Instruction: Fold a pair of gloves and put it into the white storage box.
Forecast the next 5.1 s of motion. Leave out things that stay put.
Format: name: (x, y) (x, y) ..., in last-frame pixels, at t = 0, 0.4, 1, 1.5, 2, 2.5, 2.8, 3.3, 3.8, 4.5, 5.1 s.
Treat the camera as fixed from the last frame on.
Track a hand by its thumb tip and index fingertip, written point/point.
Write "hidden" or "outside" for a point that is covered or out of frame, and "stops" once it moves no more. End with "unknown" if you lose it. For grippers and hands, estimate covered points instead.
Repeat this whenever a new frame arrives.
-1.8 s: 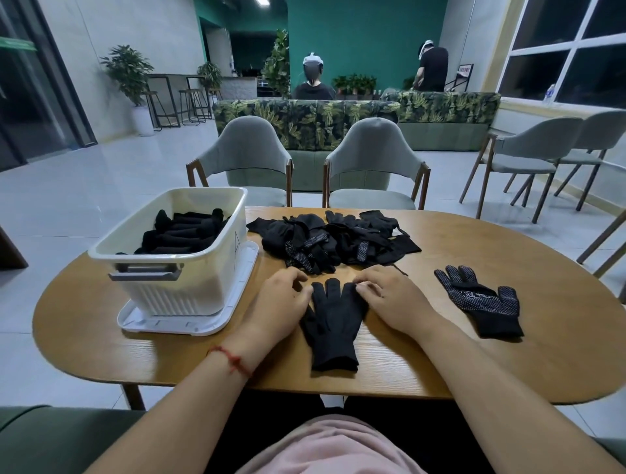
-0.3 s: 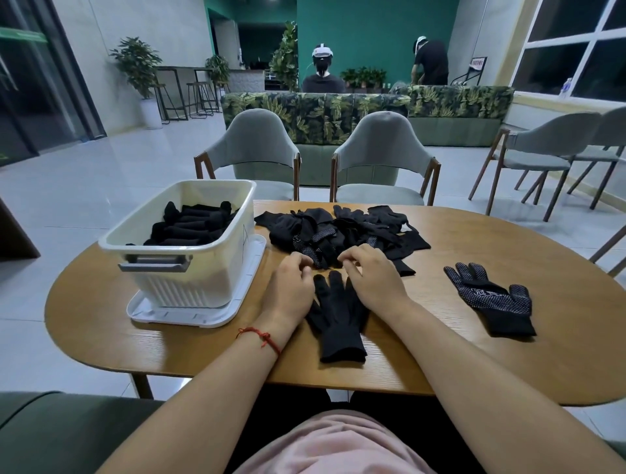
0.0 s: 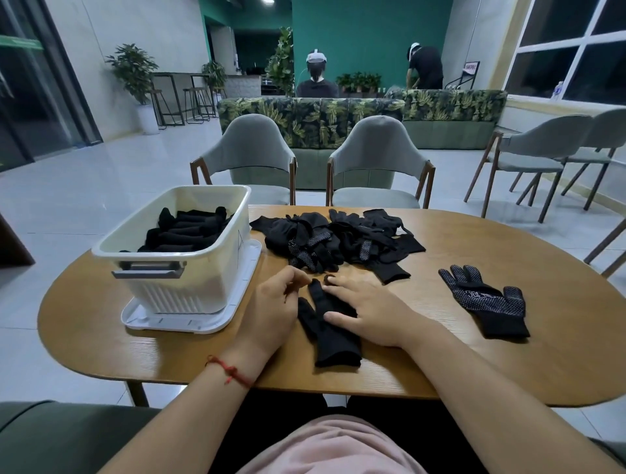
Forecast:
pair of black gloves: (333, 324) (331, 322) (335, 316) (336, 312) (338, 307) (338, 301) (334, 302) (332, 306) (338, 294) (336, 302) (331, 297)
left hand: (289, 291)/(308, 283) (296, 321)/(323, 313) (319, 348)/(343, 331) (329, 332)/(338, 317) (325, 316)/(325, 303) (330, 292)/(319, 283) (329, 296)/(319, 290) (337, 319)/(337, 306) (329, 276)/(332, 272) (306, 266)/(330, 286) (313, 276)/(318, 274)
right hand: (326, 313)/(324, 285) (338, 347)/(344, 343) (344, 346)/(349, 345) (340, 354)/(338, 308) (349, 314)/(344, 309) (349, 293)/(355, 273) (351, 301)/(340, 291) (349, 298)/(335, 297) (337, 287)/(334, 283) (338, 290)/(329, 279) (338, 290)/(334, 276)

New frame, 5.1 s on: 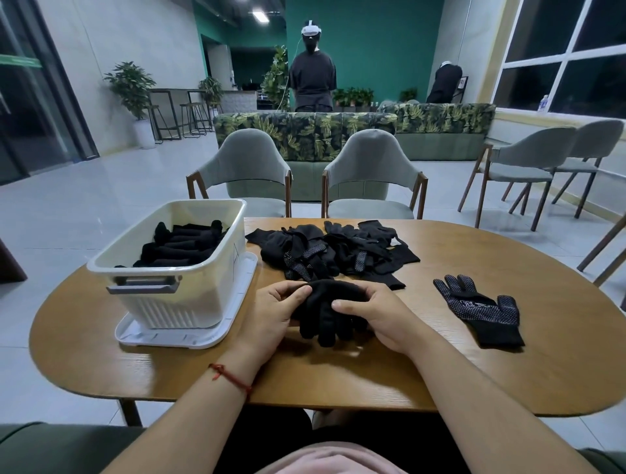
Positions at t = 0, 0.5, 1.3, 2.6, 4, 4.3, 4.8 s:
pair of black gloves: (327, 309) (324, 304) (330, 304) (202, 206) (181, 249) (182, 250) hidden
left hand: (308, 288)/(313, 286) (312, 294)/(318, 296) (311, 305)/(323, 286) (179, 216)/(167, 191) (158, 241)/(157, 266) (158, 239)/(157, 262) (232, 218)/(232, 233)
right hand: (333, 302)/(329, 288) (337, 298)/(331, 284) (350, 302)/(343, 292) (216, 205)/(217, 183) (199, 258)/(214, 256) (202, 258)/(218, 256) (301, 217)/(285, 221)

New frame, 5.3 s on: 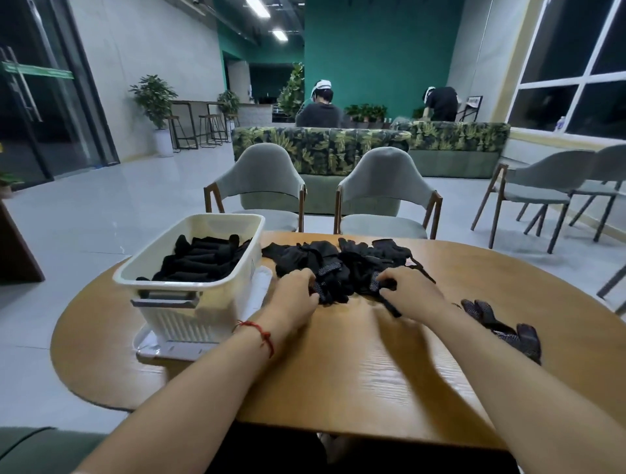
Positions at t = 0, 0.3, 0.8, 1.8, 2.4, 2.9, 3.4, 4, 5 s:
black glove with grip dots: (321, 286) (321, 286) (316, 289) (357, 317) (381, 309) (358, 335) (371, 358) (366, 353) (357, 355)
black glove with grip dots: hidden hidden hidden hidden hidden hidden hidden (327, 266) (340, 258)
left hand: (315, 294)/(313, 280) (314, 282)/(314, 281) (287, 263)/(289, 275) (312, 286)/(319, 289) (365, 306)/(375, 311) (326, 282)/(329, 286) (373, 338)/(370, 317) (368, 348)/(370, 320) (345, 234)/(339, 237)
right hand: (383, 291)/(376, 282) (373, 296)/(369, 287) (371, 304)/(363, 294) (371, 302)/(371, 305) (380, 315)/(378, 280) (381, 350)/(354, 343) (385, 335)/(371, 326) (399, 321)/(392, 313) (390, 316)/(381, 307)

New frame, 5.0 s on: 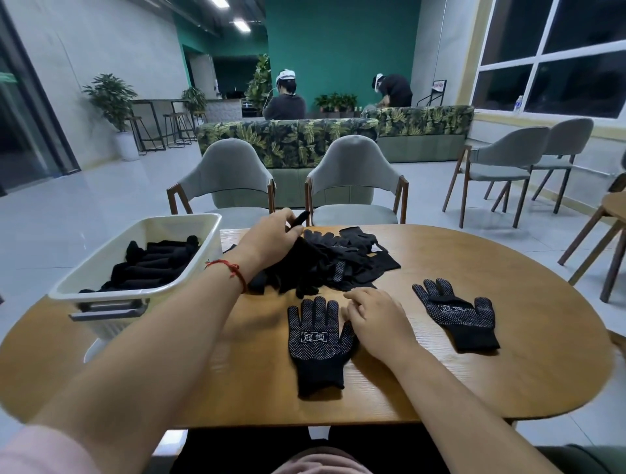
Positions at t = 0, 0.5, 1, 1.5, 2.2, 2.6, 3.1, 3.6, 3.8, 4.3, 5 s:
black glove with grip dots: (297, 249) (332, 263) (335, 265) (326, 258) (313, 308) (318, 335) (316, 340) stops
left hand: (301, 225)/(296, 228) (321, 236)/(327, 245) (288, 283)/(298, 283) (310, 344)/(309, 323) (311, 340)/(309, 322) (300, 342)/(294, 305) (295, 343)/(294, 316) (289, 339)/(300, 328) (285, 343)/(303, 336) (289, 351)/(300, 343) (294, 358)/(304, 344)
right hand: (351, 302)/(343, 295) (344, 285)/(340, 281) (342, 240)/(333, 236) (329, 229)/(322, 222) (323, 310)/(316, 299) (333, 361)/(310, 338) (337, 361)/(308, 345) (342, 363)/(310, 341) (360, 346)/(320, 332) (356, 325)/(341, 313) (335, 355)/(331, 357)

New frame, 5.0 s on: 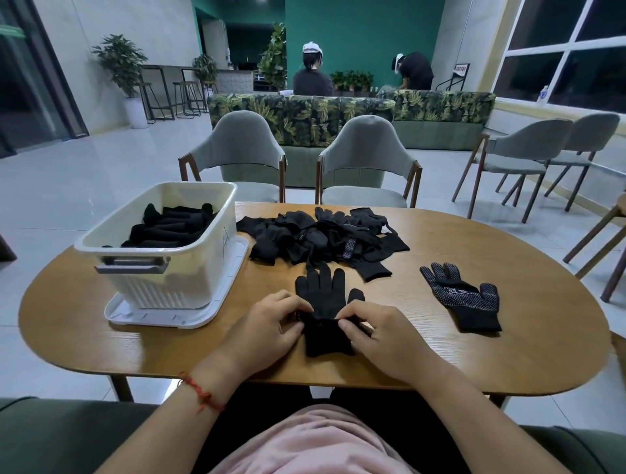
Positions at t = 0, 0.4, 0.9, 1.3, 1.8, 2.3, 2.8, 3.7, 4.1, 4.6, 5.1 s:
black glove with grip dots: (327, 317) (325, 318) (327, 321) (327, 320) (325, 314) (328, 313) (331, 306) (328, 307) (329, 307) (323, 305) (329, 296)
black glove with grip dots: (326, 311) (324, 312) (328, 314) (329, 314) (325, 309) (327, 309) (331, 302) (328, 304) (330, 304) (323, 301) (329, 293)
left hand: (304, 324)/(314, 312) (300, 323)/(307, 318) (329, 306)/(331, 287) (335, 295)/(337, 272) (295, 333)/(325, 313) (317, 322)/(321, 316) (319, 291)/(317, 294) (313, 287)/(310, 285) (327, 323)/(327, 306) (321, 289)/(324, 286) (321, 290)/(320, 281)
right hand: (343, 324)/(339, 325) (338, 328)/(336, 326) (331, 354)/(329, 348) (332, 354)/(330, 348) (341, 334)/(337, 329) (332, 339)/(329, 309) (341, 299)/(336, 297) (345, 292)/(328, 292) (346, 292)/(328, 291) (330, 301)/(332, 309) (342, 279)/(336, 273)

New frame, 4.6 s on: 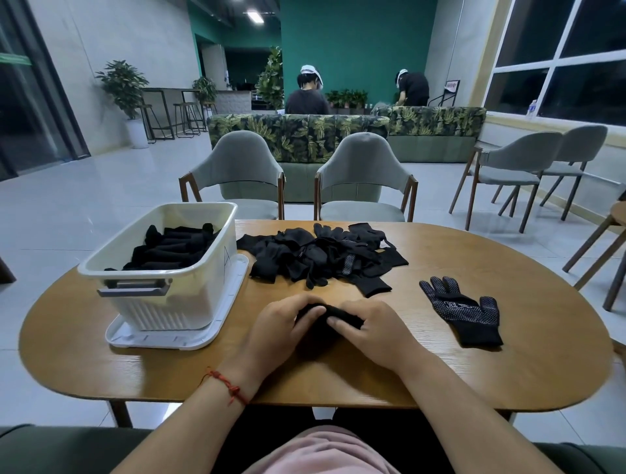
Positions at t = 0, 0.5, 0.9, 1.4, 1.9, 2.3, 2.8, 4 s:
black glove with grip dots: (324, 323) (329, 314) (327, 311) (324, 312) (315, 287) (239, 229) (172, 198) (163, 234)
black glove with grip dots: (324, 319) (329, 311) (327, 308) (324, 309) (315, 285) (239, 227) (171, 197) (163, 233)
left hand: (321, 307)/(324, 304) (321, 308)/(320, 299) (312, 304)/(317, 290) (291, 304)/(309, 304) (301, 285)/(295, 270) (218, 228)/(220, 214) (145, 198)/(149, 188) (137, 227)/(150, 225)
right hand: (330, 318)/(332, 327) (341, 296)/(336, 291) (341, 309)/(335, 294) (359, 309)/(339, 304) (324, 287)/(339, 284) (250, 229)/(264, 206) (184, 198)/(193, 185) (164, 240)/(163, 237)

